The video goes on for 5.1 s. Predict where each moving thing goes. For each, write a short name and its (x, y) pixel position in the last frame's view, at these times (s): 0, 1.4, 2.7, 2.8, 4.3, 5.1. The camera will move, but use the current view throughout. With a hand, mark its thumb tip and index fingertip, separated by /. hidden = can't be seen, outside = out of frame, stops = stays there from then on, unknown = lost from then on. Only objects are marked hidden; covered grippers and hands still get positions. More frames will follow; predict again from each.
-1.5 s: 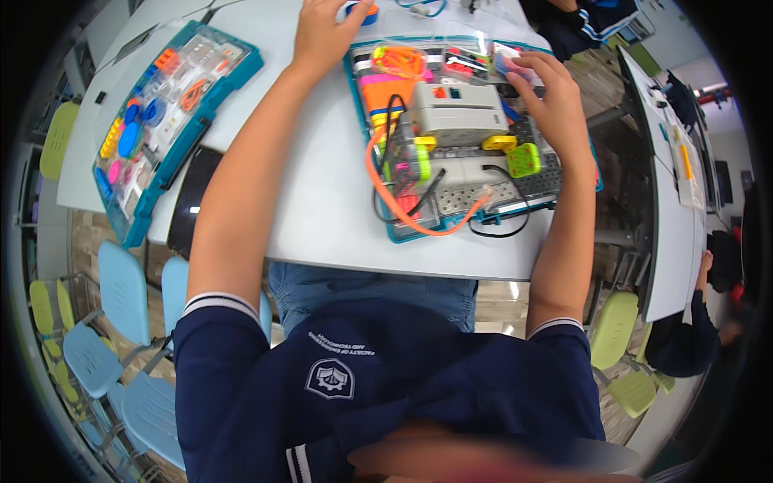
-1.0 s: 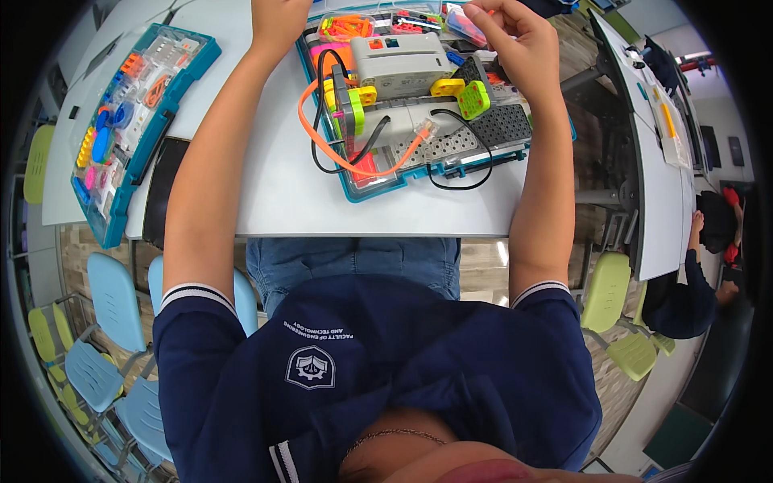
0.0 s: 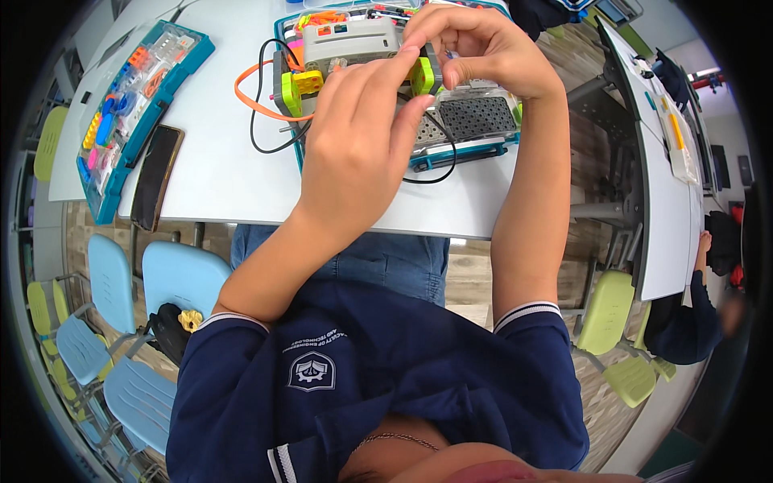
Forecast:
grey robot assembly with orange and black cables: (353, 60) (340, 58) (329, 45) (329, 45) (327, 59) (337, 67)
lime green plate with red pins: (290, 93) (272, 84) (261, 87) (260, 87) (270, 88) (305, 77)
left hand: (422, 102)/(419, 53) (412, 94)/(407, 55) (391, 93)/(382, 58) (390, 90)/(383, 55) (376, 119)/(387, 81) (239, 42)/(250, 27)
right hand: (436, 81)/(406, 48) (413, 84)/(403, 56) (396, 108)/(364, 47) (396, 106)/(364, 45) (410, 99)/(372, 49) (460, 85)/(471, 80)

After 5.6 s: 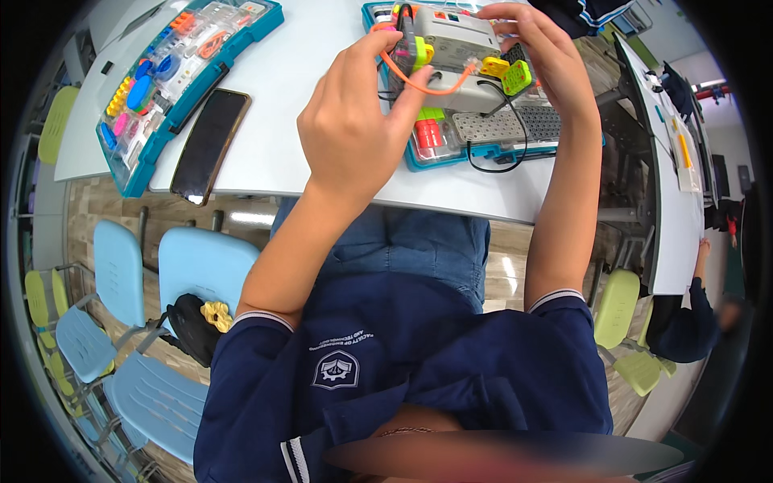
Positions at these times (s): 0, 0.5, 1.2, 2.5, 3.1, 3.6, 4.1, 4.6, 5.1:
lime green plate with red pins: (418, 53) (384, 24) (453, 79) (491, 99) stops
left hand: (415, 70)/(392, 39) (383, 39)/(355, 7) (457, 102)/(409, 42) (459, 112)/(462, 91) (461, 121)/(465, 92) (460, 127)/(467, 94) (454, 129)/(467, 97) (457, 123)/(471, 95) (448, 131)/(464, 97)
right hand: (505, 11)/(487, 15) (513, 23)/(508, 19) (474, 35)/(466, 29) (508, 118)/(511, 98) (507, 122)/(517, 103) (508, 125)/(518, 102) (518, 125)/(523, 115) (509, 131)/(510, 122) (500, 134)/(502, 122)

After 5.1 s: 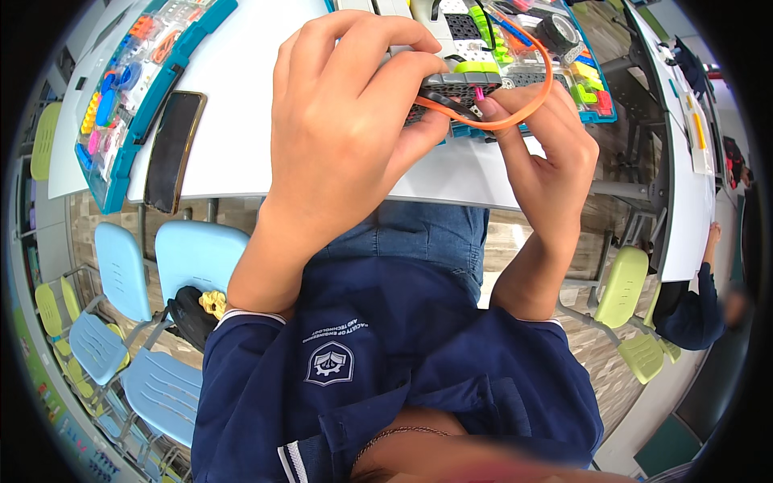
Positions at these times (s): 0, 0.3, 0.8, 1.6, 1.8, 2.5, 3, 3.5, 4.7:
grey robot assembly with orange and black cables: (423, 24) (423, 24) (423, 23) (414, 21) (414, 19) (413, 23) (409, 23) stops
lime green plate with red pins: (476, 68) (475, 68) (474, 70) (473, 66) (459, 64) (459, 75) (455, 73) (453, 73) (436, 66)
left hand: (416, 111)/(429, 69) (416, 107)/(426, 71) (418, 113)/(424, 75) (417, 89)/(424, 63) (399, 75)/(404, 56) (390, 84)/(398, 65) (386, 83)/(395, 66) (379, 87)/(403, 66) (379, 86)/(393, 71)
right hand: (485, 109)/(486, 96) (479, 108)/(485, 98) (480, 107)/(485, 100) (499, 74)/(476, 51) (472, 79)/(434, 48) (466, 90)/(428, 63) (465, 63)/(424, 52) (475, 70)/(435, 58) (458, 55)/(440, 53)

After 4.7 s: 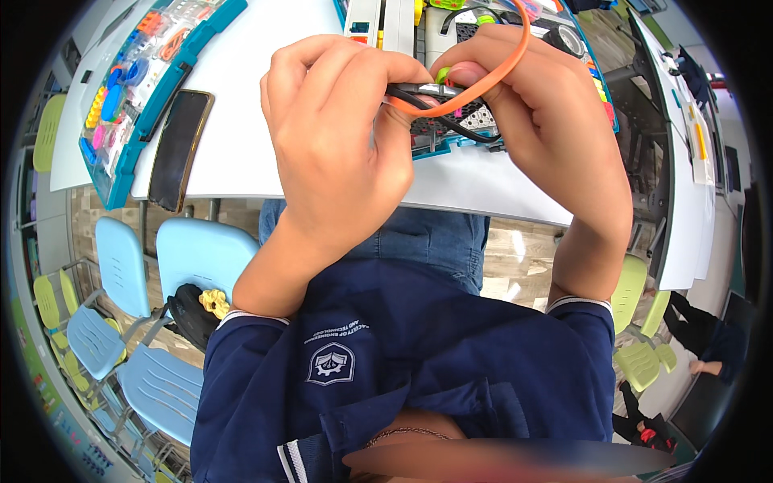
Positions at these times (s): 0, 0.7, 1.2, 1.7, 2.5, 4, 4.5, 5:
grey robot assembly with orange and black cables: (413, 31) (416, 39) (402, 36) (404, 35) (405, 49) (420, 54) stops
lime green plate with red pins: (444, 76) (436, 90) (418, 84) (416, 85) (433, 42) hidden hidden hidden
left hand: (387, 94)/(402, 80) (360, 107)/(384, 85) (361, 100)/(380, 82) (364, 97)/(378, 81) (365, 103)/(382, 89) (250, 386)/(312, 352) unknown
right hand: (466, 67)/(448, 63) (442, 106)/(413, 79) (437, 98)/(396, 72) (425, 105)/(397, 74) (445, 44)/(428, 30) (719, 283)/(731, 161) unknown

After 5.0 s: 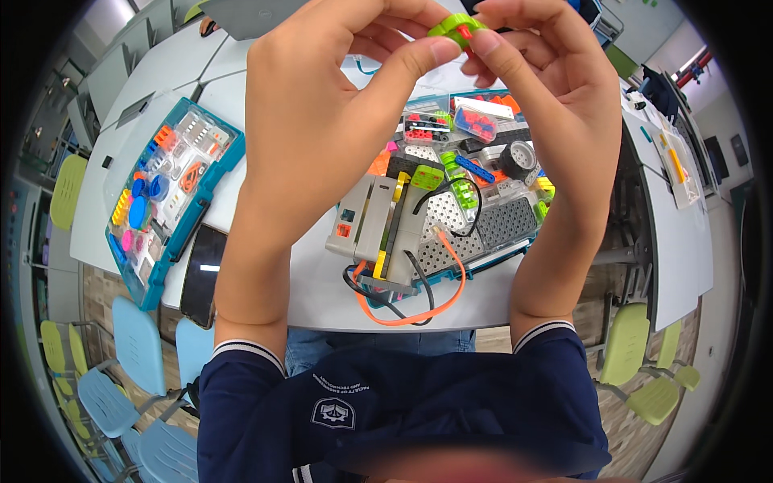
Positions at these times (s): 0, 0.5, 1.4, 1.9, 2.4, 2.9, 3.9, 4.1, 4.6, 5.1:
lime green plate with red pins: (457, 29) (459, 36) (444, 44) (438, 48) (443, 53) (436, 43) (437, 48) (442, 41) (444, 41) (440, 50)
left hand: (428, 49)/(421, 18) (439, 45)/(437, 20) (435, 61)/(452, 20) (434, 74)/(436, 41) (434, 72)/(440, 38) (424, 47)/(412, 33) (411, 43)/(410, 34) (411, 38)/(414, 31) (414, 33)/(413, 21) (414, 52)/(408, 46)
right hand: (476, 35)/(482, 23) (468, 34)/(467, 37) (465, 27)/(458, 47) (449, 44)/(456, 50) (460, 42)/(450, 49) (462, 41)/(460, 49) (456, 48)/(453, 38) (461, 43)/(459, 31) (468, 41)/(465, 30) (454, 51)/(455, 37)

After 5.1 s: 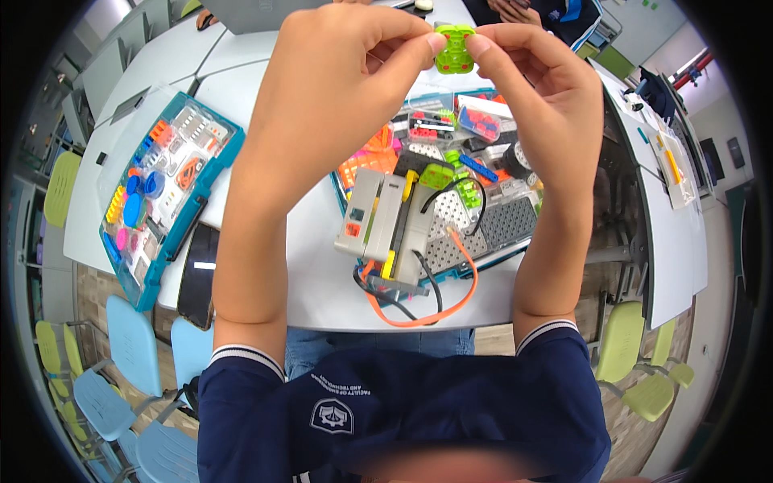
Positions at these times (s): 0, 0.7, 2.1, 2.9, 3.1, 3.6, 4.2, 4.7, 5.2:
lime green plate with red pins: (454, 48) (466, 32) (444, 25) (445, 22) (455, 21) (486, 31) (462, 49) (460, 53) (447, 53)
left hand: (428, 49)/(421, 43) (455, 49)/(440, 38) (426, 29)/(413, 18) (430, 42)/(421, 21) (437, 37)/(427, 14) (451, 48)/(448, 22) (457, 68)/(453, 49) (461, 64)/(450, 49) (460, 89)/(442, 59)
right hand: (468, 50)/(469, 36) (467, 40)/(474, 27) (466, 43)/(458, 24) (468, 41)/(461, 25) (483, 45)/(478, 24) (543, 31)/(515, 10) (473, 32)/(468, 27) (462, 34)/(466, 32) (458, 45)/(459, 40)

